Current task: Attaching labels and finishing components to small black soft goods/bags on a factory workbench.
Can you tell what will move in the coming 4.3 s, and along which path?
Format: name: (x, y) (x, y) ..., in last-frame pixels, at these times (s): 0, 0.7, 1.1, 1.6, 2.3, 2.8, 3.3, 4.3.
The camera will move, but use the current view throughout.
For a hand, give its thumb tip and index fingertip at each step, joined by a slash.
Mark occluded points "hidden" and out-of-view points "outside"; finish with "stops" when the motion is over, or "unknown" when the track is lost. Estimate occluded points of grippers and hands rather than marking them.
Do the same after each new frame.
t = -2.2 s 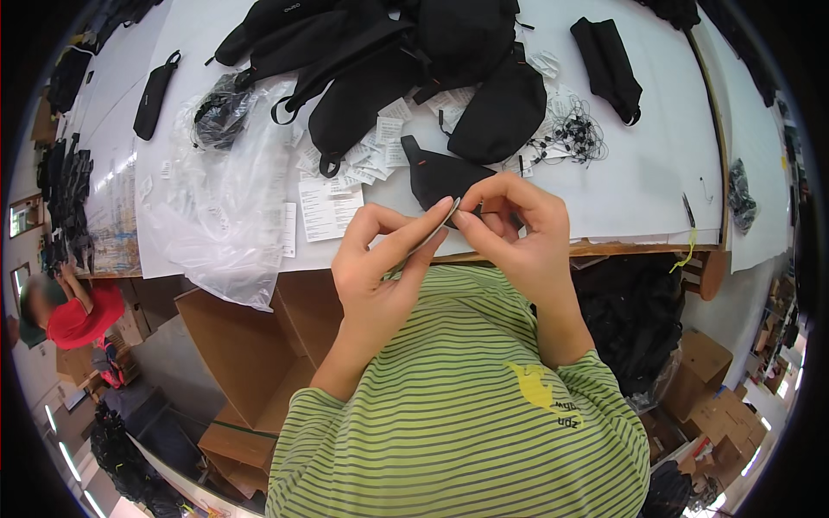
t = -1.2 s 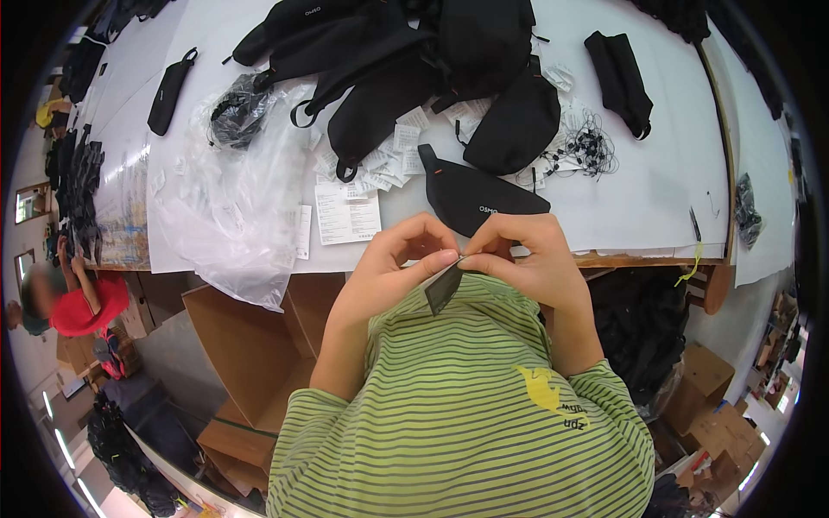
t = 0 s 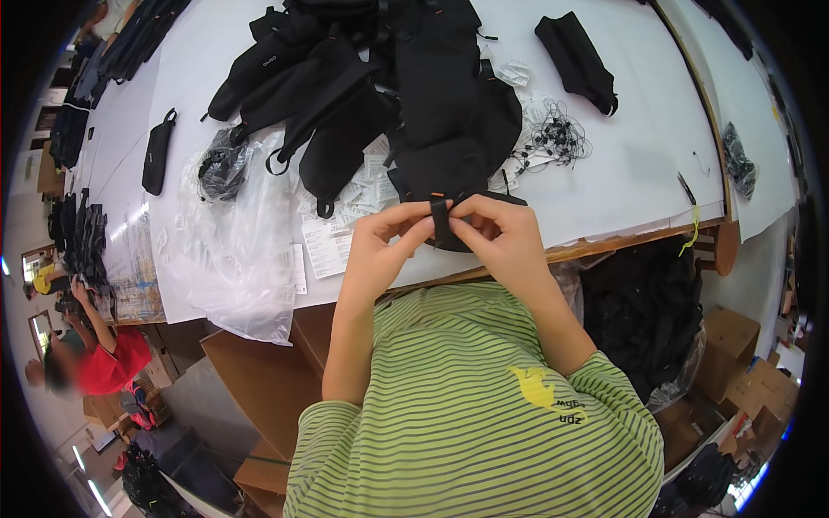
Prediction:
black zippered OSMO pouch: (438, 153) (429, 189) (427, 190) (424, 189) (424, 189) (426, 193) (424, 196) (417, 205)
black and white hang tags with string: (452, 237) (457, 259) (449, 264) (457, 267) (453, 267) (451, 273) (450, 273) (440, 290)
left hand: (432, 220)/(441, 205) (398, 237)/(390, 230) (406, 243)/(401, 234) (426, 247)/(419, 239) (428, 250)/(425, 242) (427, 252)/(422, 243) (425, 251)/(422, 247) (423, 273)/(417, 264)
right hand: (452, 222)/(457, 217) (459, 220)/(461, 206) (434, 251)/(436, 241) (442, 230)/(443, 232) (437, 242)/(444, 240) (445, 236)/(436, 221) (447, 241)/(440, 213) (454, 262)/(454, 229)

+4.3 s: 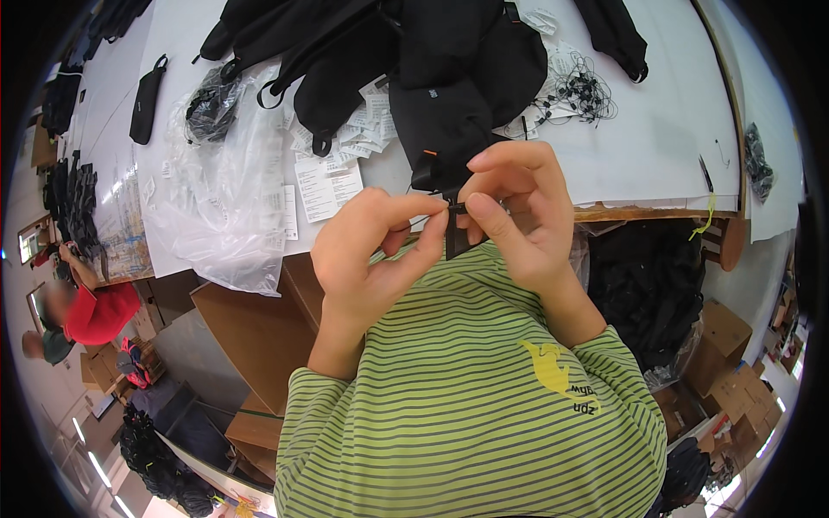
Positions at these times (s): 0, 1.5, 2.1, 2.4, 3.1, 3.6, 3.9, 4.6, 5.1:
black zippered OSMO pouch: (440, 120) (443, 124) (445, 123) (454, 127) (495, 176) (475, 197) (469, 247) (457, 236) (449, 250)
black and white hang tags with string: (453, 237) (471, 248) (473, 247) (502, 250) (499, 243) (496, 254) hidden hidden hidden
left hand: (433, 216)/(428, 204) (451, 219)/(444, 210) (450, 214)/(442, 207) (486, 274)/(484, 266) (436, 178)/(445, 144) (433, 219)/(452, 205) (451, 284)/(455, 273) (434, 264)/(444, 253) (430, 272)/(441, 259)
right hand: (472, 204)/(476, 164) (473, 207)/(483, 167) (473, 207)/(484, 173) (488, 133)/(508, 102) (548, 176)/(508, 139) (516, 184)/(489, 171) (500, 256)/(495, 228) (489, 248)/(493, 233) (478, 266)/(481, 257)

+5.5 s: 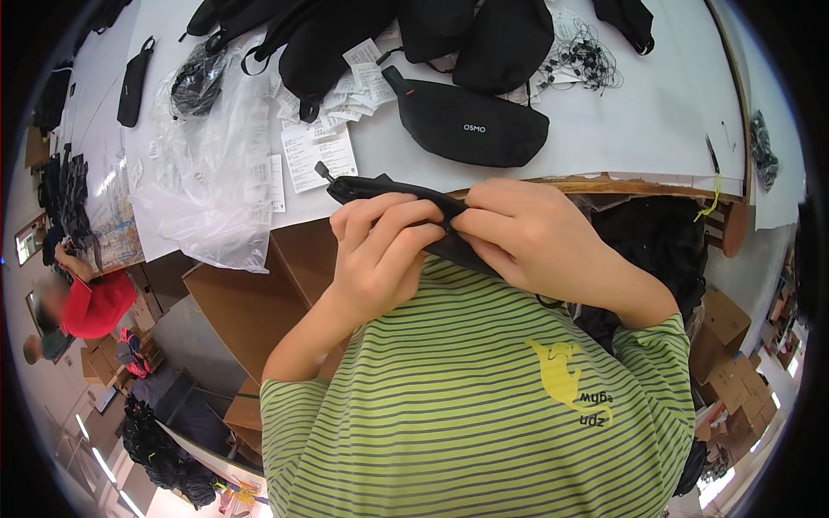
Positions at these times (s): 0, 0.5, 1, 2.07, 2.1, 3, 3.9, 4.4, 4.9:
black zippered OSMO pouch: (440, 220) (425, 193) (374, 158) (373, 155) (373, 154) (407, 221) (441, 225) (445, 228) (449, 231)
black and white hang tags with string: hidden (484, 266) (494, 254) (481, 214) (470, 208) (581, 149) (544, 71) (461, 98) (458, 157)
left hand: (421, 238)/(431, 228) (378, 218)/(395, 205) (318, 180)/(299, 175) (324, 178)/(305, 178) (324, 178)/(305, 177) (384, 263)/(373, 238) (413, 261)/(402, 238) (419, 265)/(410, 239) (429, 261)/(424, 237)
right hand: (474, 240)/(470, 227) (467, 221)/(443, 178) (459, 247)/(465, 170) (523, 133)/(453, 149) (530, 122)/(452, 138) (581, 175)/(577, 146) (544, 65)/(529, 91) (477, 79)/(470, 106) (471, 138)/(456, 156)

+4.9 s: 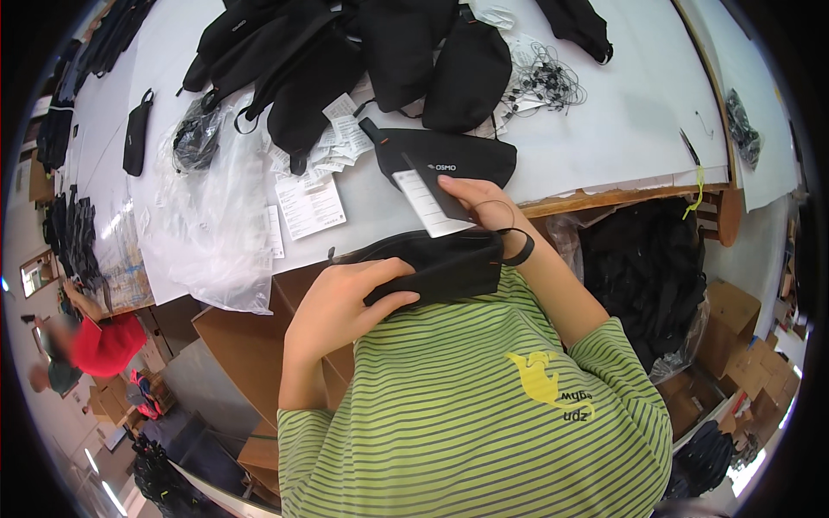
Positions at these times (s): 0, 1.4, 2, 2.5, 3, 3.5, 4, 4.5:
black zippered OSMO pouch: (427, 265) (443, 249) (413, 184) (370, 157) (421, 194) (347, 170) (405, 172) outside
small white desiccant packet: (339, 110) (306, 135) (424, 190) hidden hidden hidden hidden hidden
left hand: (412, 295)/(406, 273) (320, 128)/(316, 122) (352, 185)/(286, 132) (348, 173)/(357, 147) (430, 215)/(422, 185) (322, 167)/(348, 142) (345, 175)/(298, 142) (299, 190)/(275, 176)
right hand: (442, 177)/(431, 195) (498, 274)/(493, 260) (475, 221)/(472, 203) (470, 161)/(451, 173) (463, 139)/(476, 131) (427, 247)/(420, 221) (435, 227)/(424, 161) (565, 24)/(567, 6)

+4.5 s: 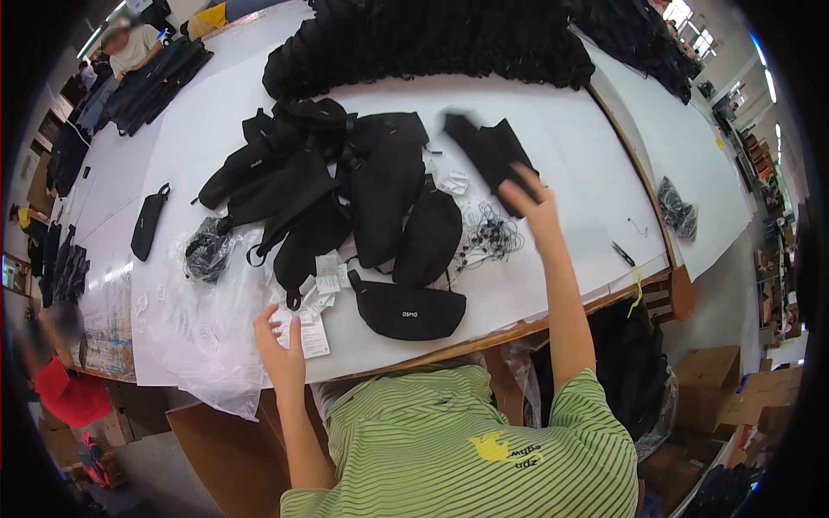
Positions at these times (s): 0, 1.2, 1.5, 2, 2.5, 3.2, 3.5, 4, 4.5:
black zippered OSMO pouch: (483, 153) (497, 169) stops
black and white hang tags: (306, 337) (284, 344) (268, 350) (299, 343) (395, 349) (405, 353) (412, 368) (412, 368) (409, 358)
thin black tag string: hidden (491, 209) (526, 242) (520, 274) (432, 341) (429, 344) (431, 347) (417, 359) (427, 362)
left hand: (295, 321)/(276, 306) (274, 342)/(265, 340) (268, 344)/(259, 340) (320, 344)/(302, 330) (408, 349)/(399, 340) (399, 359)/(403, 344) (401, 363)/(406, 352) (410, 356)/(406, 356) (370, 274)/(357, 272)
right hand: (503, 186)/(506, 167) (496, 204)/(501, 203) (534, 239)/(537, 241) (522, 277)/(526, 269) (424, 344)/(428, 338) (422, 345)/(426, 340) (429, 350)/(432, 344) (416, 360)/(417, 357) (420, 363)/(422, 365)

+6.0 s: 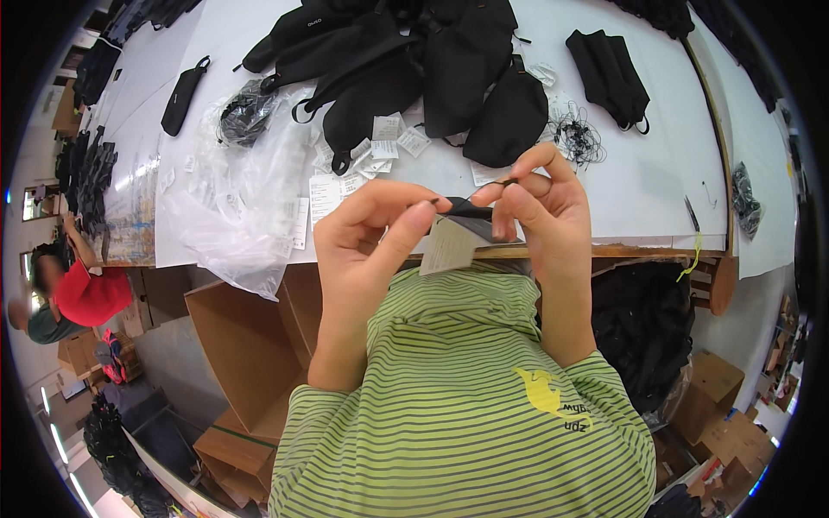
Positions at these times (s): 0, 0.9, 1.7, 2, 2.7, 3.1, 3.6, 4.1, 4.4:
black zippered OSMO pouch: (469, 218) (455, 238) (459, 254) (496, 276) (485, 251) (501, 267) (453, 246) (380, 255) (368, 246)
black and white hang tags: (452, 246) (473, 260) (503, 258) (527, 254) (549, 216) (551, 229) (543, 240) (535, 248) (537, 175)
thin black tag string: (500, 185) (462, 221) (518, 223) (556, 215) (596, 187) (596, 191) (533, 209) (483, 224) (483, 177)
left hand: (422, 208)/(428, 201) (442, 242)/(436, 237) (449, 245)/(480, 248) (479, 269)/(508, 249) (447, 269)/(444, 250) (470, 279)/(472, 253) (427, 250)/(419, 231) (353, 258)/(345, 247) (348, 261)/(340, 248)
right hand: (509, 186)/(515, 179) (461, 220)/(475, 229) (536, 207)/(533, 214) (584, 178)/(571, 194) (614, 156)/(610, 175) (615, 155)/(610, 175) (509, 194)/(476, 199) (543, 286)/(519, 231) (540, 191)/(524, 168)

